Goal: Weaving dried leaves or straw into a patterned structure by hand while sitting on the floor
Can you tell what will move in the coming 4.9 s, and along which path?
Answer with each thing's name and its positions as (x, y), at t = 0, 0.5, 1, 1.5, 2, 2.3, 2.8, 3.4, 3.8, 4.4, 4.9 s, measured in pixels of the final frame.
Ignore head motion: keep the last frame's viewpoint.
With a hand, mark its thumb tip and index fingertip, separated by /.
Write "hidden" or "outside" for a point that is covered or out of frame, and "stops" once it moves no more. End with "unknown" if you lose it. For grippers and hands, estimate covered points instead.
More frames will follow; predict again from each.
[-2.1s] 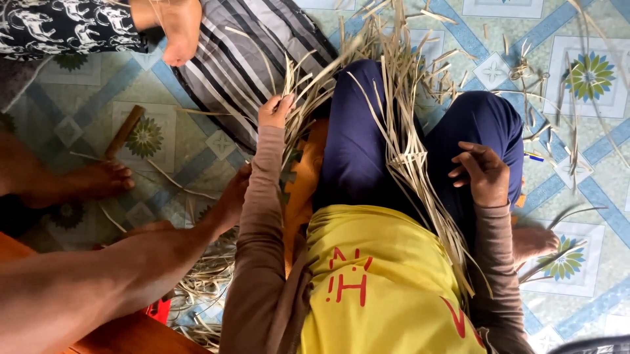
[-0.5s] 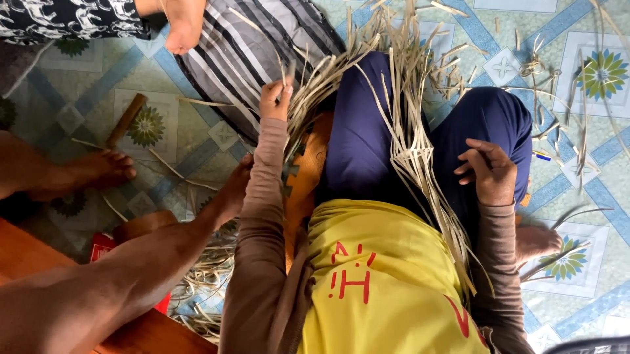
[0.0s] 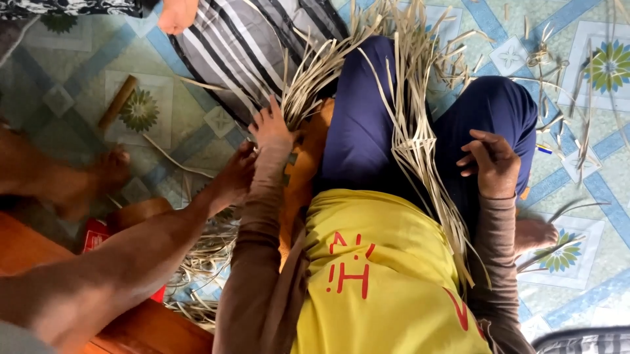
bundle of dried leaf strips: (295, 106) (287, 99) (294, 101) (323, 112) (322, 117) (323, 118) (345, 128) (343, 130) (349, 126) (348, 122) (345, 114)
left hand: (293, 130)/(269, 96) (290, 118)/(287, 110) (299, 128)/(290, 124) (324, 139)/(309, 137) (319, 145)/(311, 146) (317, 141)/(309, 163) (330, 150)/(319, 173) (327, 153)/(321, 174) (337, 145)/(325, 166) (338, 144)/(320, 161) (332, 138)/(315, 156)
right hand: (475, 144)/(475, 135) (474, 146)/(470, 135) (406, 118)/(400, 110) (391, 101)/(388, 96) (386, 118)/(384, 114) (371, 134)/(371, 125) (382, 117)/(379, 117) (384, 123)/(387, 116) (387, 116)/(390, 112) (409, 104)/(405, 109) (400, 116)/(397, 120)

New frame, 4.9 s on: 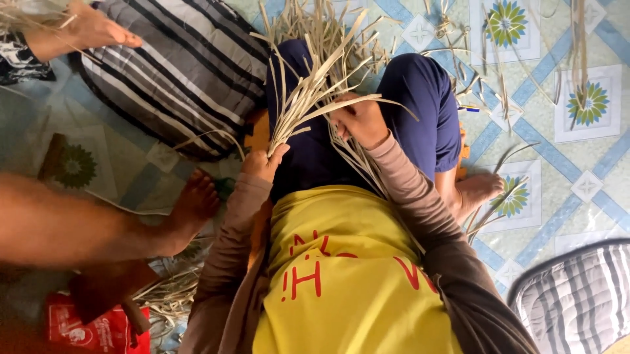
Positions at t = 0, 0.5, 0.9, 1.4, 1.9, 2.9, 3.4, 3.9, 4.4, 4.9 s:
bundle of dried leaf strips: (290, 120) (298, 122) (291, 117) (300, 118) (304, 117) (312, 122) (313, 128) (330, 103) (347, 124) (329, 146)
left hand: (283, 146)/(273, 166) (294, 150)/(284, 152) (282, 155)/(274, 147) (291, 150)/(276, 155) (292, 151)/(278, 149) (306, 167)/(278, 145) (300, 159)/(299, 157) (301, 138)/(300, 150) (307, 154)/(307, 151) (308, 162)/(293, 180)
right hand: (336, 109)/(334, 114) (391, 210)/(334, 213) (515, 323)/(428, 286) (493, 225)/(457, 205) (553, 261)/(478, 247) (304, 122)/(291, 114) (306, 136)/(305, 125) (319, 118)/(314, 111) (317, 138)/(308, 133) (331, 137)/(340, 104)

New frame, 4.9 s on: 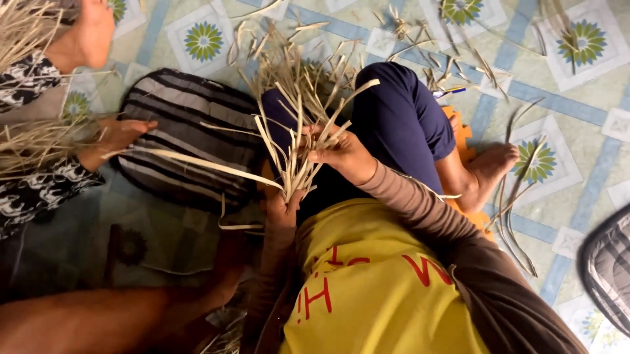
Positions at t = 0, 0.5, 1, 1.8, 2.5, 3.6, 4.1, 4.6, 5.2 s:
bundle of dried leaf strips: (297, 167) (289, 164) (298, 166) (303, 169) (228, 150) (219, 161) stops
single dried leaf strip: hidden hidden hidden (344, 147) (344, 121) (443, 123) (433, 101) (380, 87) (437, 156)
left hand: (304, 189)/(297, 210) (297, 182)/(293, 200) (309, 183)/(300, 192) (309, 190)/(300, 184) (234, 171)/(236, 176) (386, 115)/(388, 114) (301, 90)/(305, 90) (341, 110)/(339, 109) (396, 156)/(390, 154)
right hand: (306, 160)/(304, 130) (318, 133)/(315, 118) (329, 121)/(335, 121) (338, 115)/(336, 113) (436, 74)/(435, 72) (417, 124)/(413, 123) (577, 112)/(575, 117) (499, 136)/(505, 128) (405, 157)/(403, 153)

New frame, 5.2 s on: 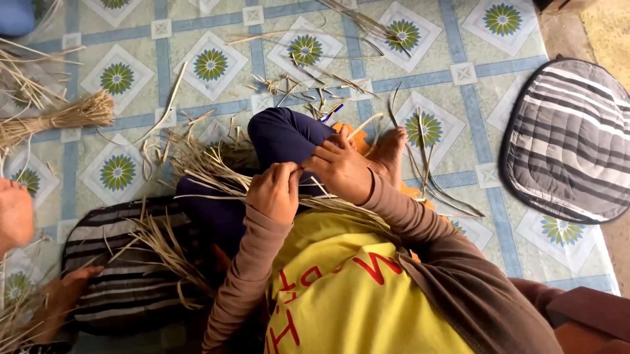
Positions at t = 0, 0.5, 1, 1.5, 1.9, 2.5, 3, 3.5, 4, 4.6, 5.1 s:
single dried leaf strip: (330, 152) (298, 143) (267, 163) (255, 163) (303, 157) (297, 164) (292, 168) (331, 182) (333, 186) (283, 167) (228, 195)
left hand: (300, 168)/(295, 169) (272, 183)/(274, 193) (180, 237)/(179, 223) (124, 251)/(128, 236) (274, 160)/(282, 160) (265, 175)/(260, 166) (273, 170)/(274, 171) (273, 178)/(273, 183) (257, 168)/(238, 150) (227, 191)/(227, 191) (126, 270)/(127, 266)
right hand: (306, 165)/(306, 163) (306, 142)/(310, 142) (342, 114)/(342, 118) (377, 95)/(377, 99) (305, 135)/(303, 135) (300, 166)/(301, 168) (287, 171)/(288, 170) (283, 178)/(286, 179) (288, 171)/(271, 156) (292, 163)/(292, 161) (323, 128)/(326, 128)

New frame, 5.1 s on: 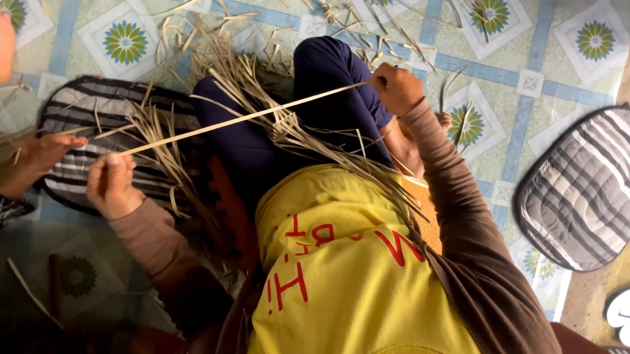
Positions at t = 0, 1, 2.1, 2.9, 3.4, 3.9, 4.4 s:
single dried leaf strip: (251, 116) (265, 104) (288, 146) (288, 145) (260, 90) (255, 96) (260, 96)
left hand: (111, 160)/(113, 155) (170, 137)/(173, 133) (279, 149)/(275, 151) (283, 149)/(281, 150) (246, 149)/(236, 139) (284, 130)/(275, 132) (299, 126)/(286, 129)
right hand: (376, 78)/(379, 80) (314, 100)/(300, 84) (295, 137)/(296, 137) (295, 139)/(295, 141) (309, 87)/(307, 90) (307, 95)/(306, 101) (312, 92)/(312, 94)

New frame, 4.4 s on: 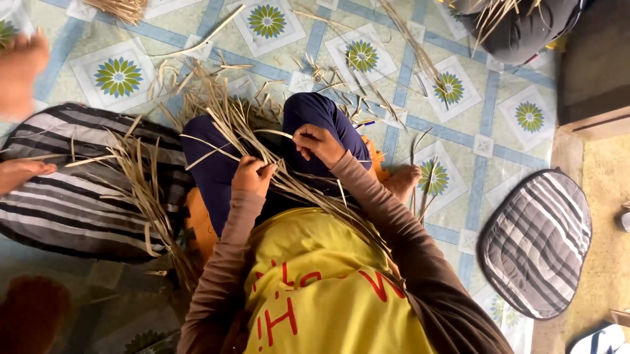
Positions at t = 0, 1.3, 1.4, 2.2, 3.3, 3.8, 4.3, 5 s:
single dried leaf strip: (246, 136) (274, 169) (267, 177) (269, 179) (267, 180) (268, 180) (273, 178) (295, 159)
left hand: (278, 167)/(265, 168) (275, 179)/(269, 178) (275, 181)/(269, 181) (270, 212)/(261, 203) (267, 185)/(264, 186) stops
right hand: (295, 138)/(295, 139) (291, 164)/(288, 163) (283, 170)/(281, 170) (279, 172)/(280, 170) (273, 173)/(276, 171) (273, 174)/(275, 171) (289, 160)/(287, 158) (370, 92)/(368, 94)

